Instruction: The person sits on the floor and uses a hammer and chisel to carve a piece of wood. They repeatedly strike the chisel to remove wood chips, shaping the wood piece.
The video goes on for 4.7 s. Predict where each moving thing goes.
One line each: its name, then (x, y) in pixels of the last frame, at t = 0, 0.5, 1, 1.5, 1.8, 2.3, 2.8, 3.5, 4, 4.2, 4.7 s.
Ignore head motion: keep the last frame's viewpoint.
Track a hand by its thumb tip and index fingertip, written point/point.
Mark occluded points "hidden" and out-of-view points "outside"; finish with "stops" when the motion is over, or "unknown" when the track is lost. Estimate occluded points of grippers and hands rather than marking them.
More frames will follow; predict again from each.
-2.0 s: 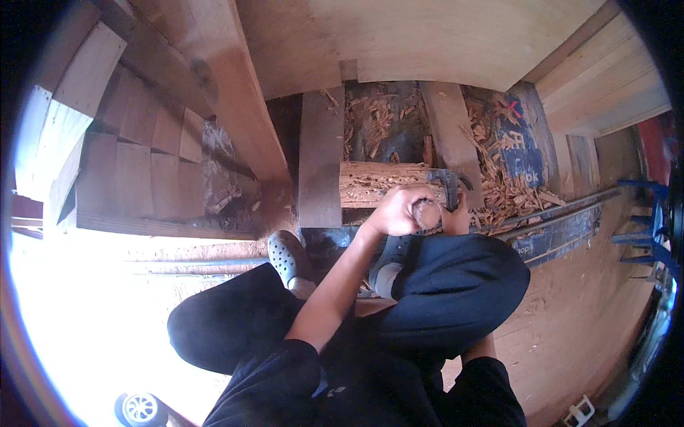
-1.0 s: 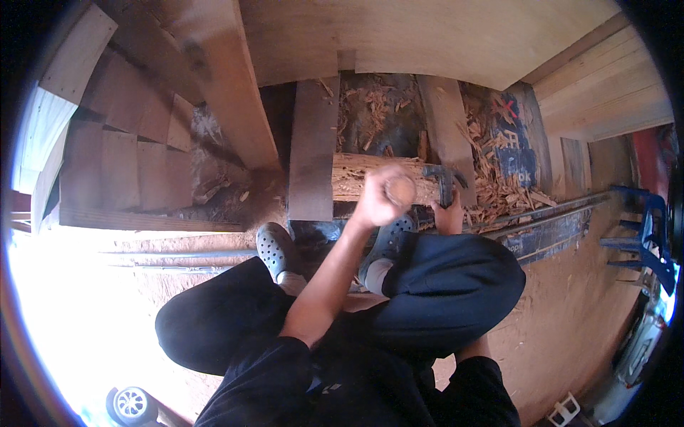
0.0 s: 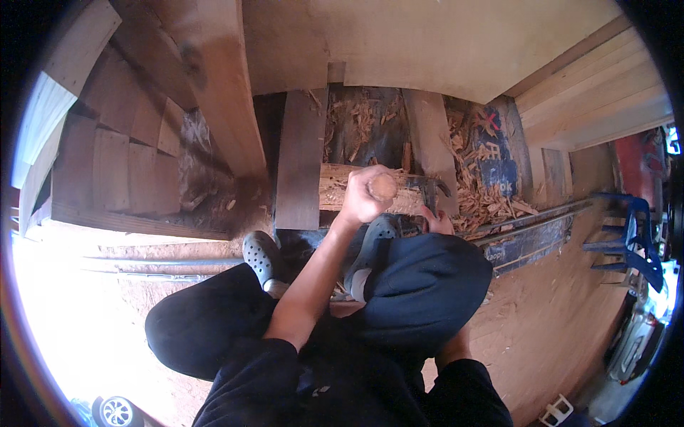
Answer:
chisel with round wooden handle: (379, 187) (401, 211) (397, 205) (403, 220) (400, 213) (400, 218) (397, 202) stops
left hand: (389, 195)/(391, 181) (411, 221)/(416, 203) (410, 208)/(410, 195) (419, 235)/(426, 220) (413, 224)/(419, 207) (415, 228)/(420, 215) (407, 207)/(408, 191) (405, 211)/(408, 195) (403, 208)/(404, 191) (402, 210)/(404, 195) (406, 210)/(408, 195)

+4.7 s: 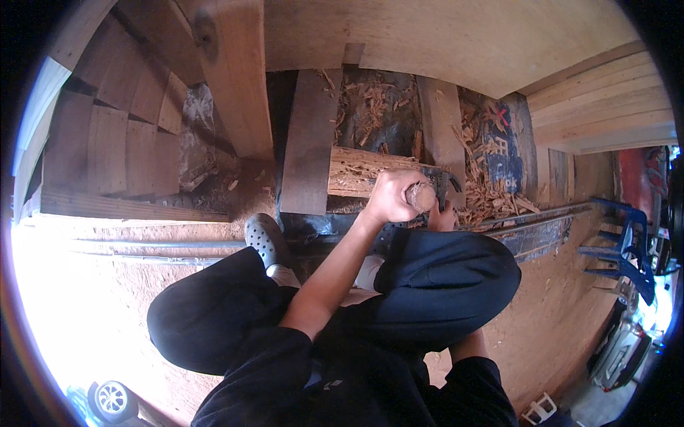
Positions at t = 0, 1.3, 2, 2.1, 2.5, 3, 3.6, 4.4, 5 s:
chisel with round wooden handle: (413, 195) (380, 172) (380, 173) (383, 175) (396, 185) stops
left hand: (420, 201)/(424, 186) (389, 179)/(393, 166) (391, 181)/(393, 167) (392, 182)/(396, 169) (406, 192)/(406, 178) (406, 193)/(406, 178) (407, 194)/(409, 179) (404, 190)/(405, 175) (404, 189)/(405, 175)

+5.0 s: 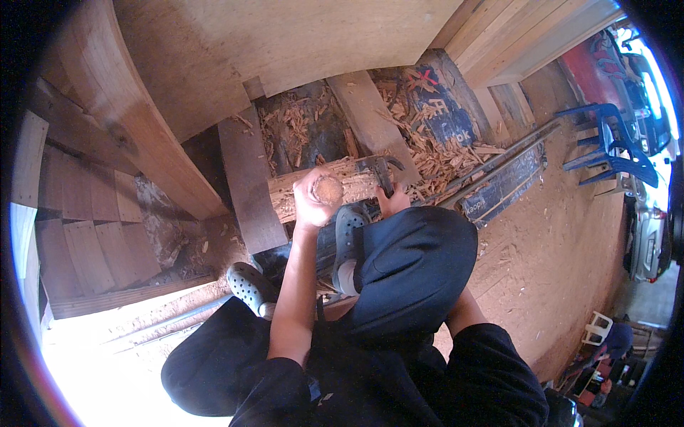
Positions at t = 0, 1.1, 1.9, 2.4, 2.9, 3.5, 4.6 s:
chisel with round wooden handle: (326, 191) (314, 186) (352, 180) (357, 183) (348, 183) (358, 187) (346, 185)
left hand: (338, 193)/(334, 180) (328, 190)/(325, 175) (366, 186)/(359, 171) (370, 190)/(360, 173) (366, 187)/(354, 171) (371, 190)/(362, 177) (358, 187)/(350, 175)
right hand: (377, 187)/(391, 188) (380, 186)/(397, 186) (383, 186)/(406, 177) (381, 187)/(397, 180) (383, 188)/(395, 188) (382, 188)/(395, 182) (378, 189)/(392, 190)

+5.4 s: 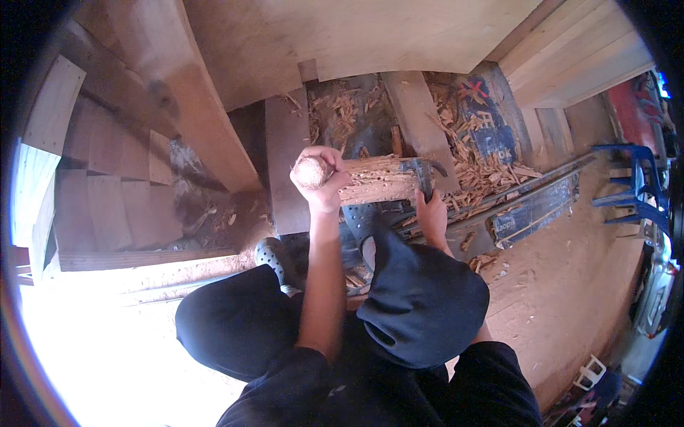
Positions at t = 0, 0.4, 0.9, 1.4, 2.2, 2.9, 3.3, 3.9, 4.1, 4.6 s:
chisel with round wooden handle: (313, 174) (363, 171) (377, 169) (372, 171) (370, 169) (376, 171) (374, 172) (368, 165) (369, 167) (381, 175)
claw hammer with metal handle: (425, 185) (427, 182) (431, 177) (427, 190) (414, 201) (424, 197) (425, 199) (448, 198) (590, 256) (521, 224)
left hand: (348, 177)/(331, 161) (377, 179)/(375, 162) (389, 179)/(386, 163) (388, 176)/(383, 162) (391, 177)/(379, 163) (391, 176)/(385, 164) (389, 177)/(383, 167) (380, 169)/(375, 161) (382, 171)/(376, 163) (392, 179)/(387, 168)
right hand: (418, 191)/(430, 197) (419, 186)/(429, 194) (422, 186)/(425, 192) (417, 202)/(428, 192) (396, 223)/(407, 206) (402, 216)/(417, 209) (398, 217)/(416, 206) (437, 212)/(445, 202) (563, 232)/(563, 231) (490, 218)/(500, 226)

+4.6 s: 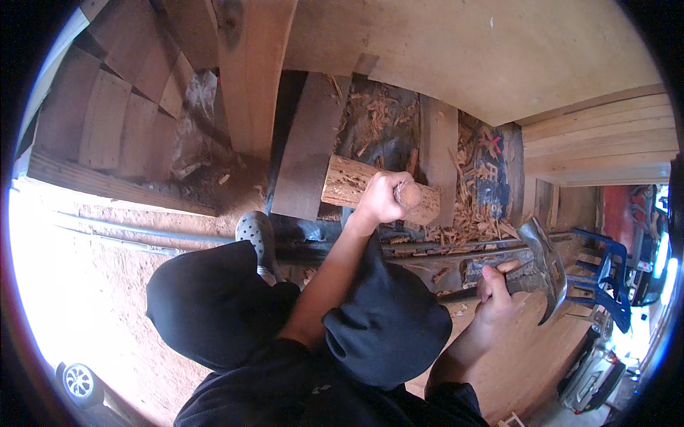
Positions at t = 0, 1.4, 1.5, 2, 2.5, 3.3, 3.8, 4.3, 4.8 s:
claw hammer with metal handle: (518, 278) (440, 234) (467, 241) (449, 235) (437, 234) (563, 314) (446, 243) (436, 234) (491, 265)
right hand: (493, 266)/(499, 274) (442, 250)/(452, 245) (451, 259)/(462, 254) (443, 254)/(456, 248) (429, 250)/(437, 242) (541, 296)/(534, 300) (430, 259)/(435, 247) (422, 248)/(427, 252) (470, 251)/(474, 249)

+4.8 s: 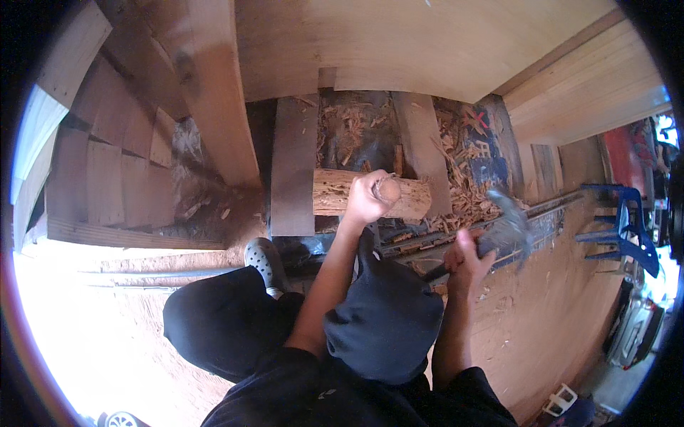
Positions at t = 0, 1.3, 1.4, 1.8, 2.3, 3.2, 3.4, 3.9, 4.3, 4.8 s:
chisel with round wooden handle: (384, 191) (377, 189) (377, 189) (378, 190) (379, 189) (378, 188) (375, 182) (379, 177) (377, 185) (408, 187)
claw hammer with metal handle: (489, 243) (535, 314) (535, 321) (532, 327) (522, 319) (438, 200) (438, 197) (424, 180) (417, 181) (415, 189)
left hand: (394, 196)/(391, 186) (388, 196)/(386, 187) (388, 195)/(386, 186) (388, 196)/(389, 185) (389, 197)/(387, 186) (390, 193)/(385, 183) (387, 187)/(384, 178) (400, 188)/(392, 174) (395, 193)/(391, 182) (418, 187)/(417, 182)

